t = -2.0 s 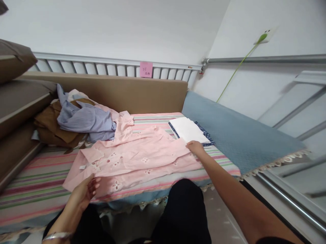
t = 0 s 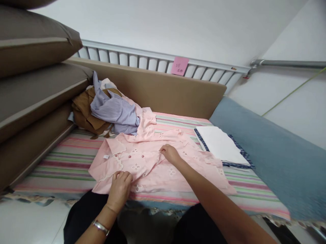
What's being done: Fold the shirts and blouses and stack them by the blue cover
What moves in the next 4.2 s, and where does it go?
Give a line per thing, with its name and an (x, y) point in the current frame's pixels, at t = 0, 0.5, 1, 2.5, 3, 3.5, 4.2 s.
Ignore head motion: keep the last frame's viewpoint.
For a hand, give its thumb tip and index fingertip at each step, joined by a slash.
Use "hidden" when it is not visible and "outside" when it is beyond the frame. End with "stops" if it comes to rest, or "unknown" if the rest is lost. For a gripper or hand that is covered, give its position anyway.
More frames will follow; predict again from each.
pink embroidered blouse: (158, 161) (160, 162) (166, 163) (151, 157) (150, 156) (158, 158) (158, 158)
left hand: (130, 181)/(132, 183) (122, 175)/(120, 169) (114, 199)/(118, 189) unknown
right hand: (162, 151)/(160, 152) (160, 159)/(157, 154) (140, 181)/(135, 178) (206, 170)/(204, 165) (225, 176)/(220, 169) (205, 174)/(202, 165) (191, 153)/(189, 149)

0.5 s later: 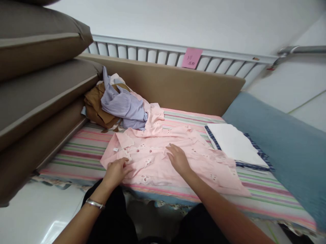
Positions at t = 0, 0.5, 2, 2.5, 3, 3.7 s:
pink embroidered blouse: (168, 157) (174, 159) (159, 152) (158, 151) (166, 153) (166, 153)
left hand: (131, 167)/(129, 161) (124, 188)/(127, 180) unknown
right hand: (168, 154)/(165, 149) (148, 174)/(144, 170) (218, 168)/(216, 163) (239, 177)/(234, 168) (216, 173)/(213, 163) (202, 150)/(199, 146)

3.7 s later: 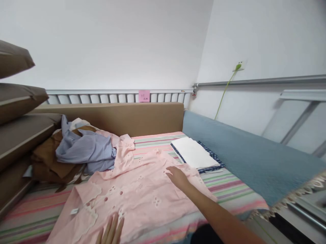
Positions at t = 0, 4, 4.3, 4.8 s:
right hand: (169, 172)/(166, 168) (166, 160)/(166, 156) (155, 155)/(153, 152) (141, 158)/(141, 155)

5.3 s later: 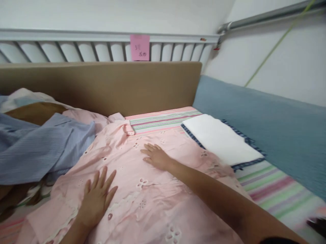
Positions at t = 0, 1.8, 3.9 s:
pink embroidered blouse: (147, 190) (147, 187) (153, 222)
left hand: (114, 188)/(115, 173) (107, 133)/(105, 131) outside/(64, 242)
right hand: (144, 156)/(142, 148) (168, 133)/(166, 132) (194, 175)/(193, 180)

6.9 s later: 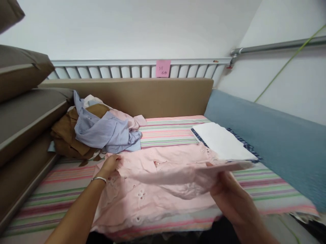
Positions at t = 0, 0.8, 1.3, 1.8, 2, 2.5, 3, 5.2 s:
pink embroidered blouse: (164, 186) (172, 181) (170, 178) (168, 176) (168, 179) (168, 179) (184, 181) (145, 179)
left hand: (118, 161)/(122, 160) (133, 170)/(133, 164) (129, 160)/(129, 158) (132, 153)/(130, 148) (157, 170)/(155, 159) (160, 180)/(158, 167) (193, 170)/(187, 158) (166, 161)/(166, 163)
right hand: (213, 175)/(212, 170) (211, 159)/(207, 155) (202, 155)/(202, 152) (209, 160)/(213, 154) (184, 157)/(184, 148) (180, 163)/(178, 154) (235, 166)/(234, 172) (167, 189)/(160, 171)

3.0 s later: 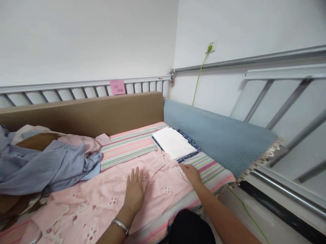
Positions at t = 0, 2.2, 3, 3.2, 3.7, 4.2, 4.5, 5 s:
pink embroidered blouse: (130, 198) (85, 214) (97, 222) (95, 222) (96, 223) (96, 217) (96, 215) (95, 220)
left hand: (145, 180)/(142, 170) (122, 180)/(122, 183) (118, 228)/(115, 216) (112, 228)/(114, 214) (127, 206)/(126, 192) (147, 214)/(151, 200) (157, 210)/(157, 210) (160, 219)/(158, 216)
right hand: (181, 163)/(183, 168) (112, 214)/(112, 194) (153, 199)/(151, 189) (158, 213)/(153, 197) (162, 212)/(157, 211) (157, 178)/(156, 181) (141, 158)/(141, 162) (135, 156)/(136, 157)

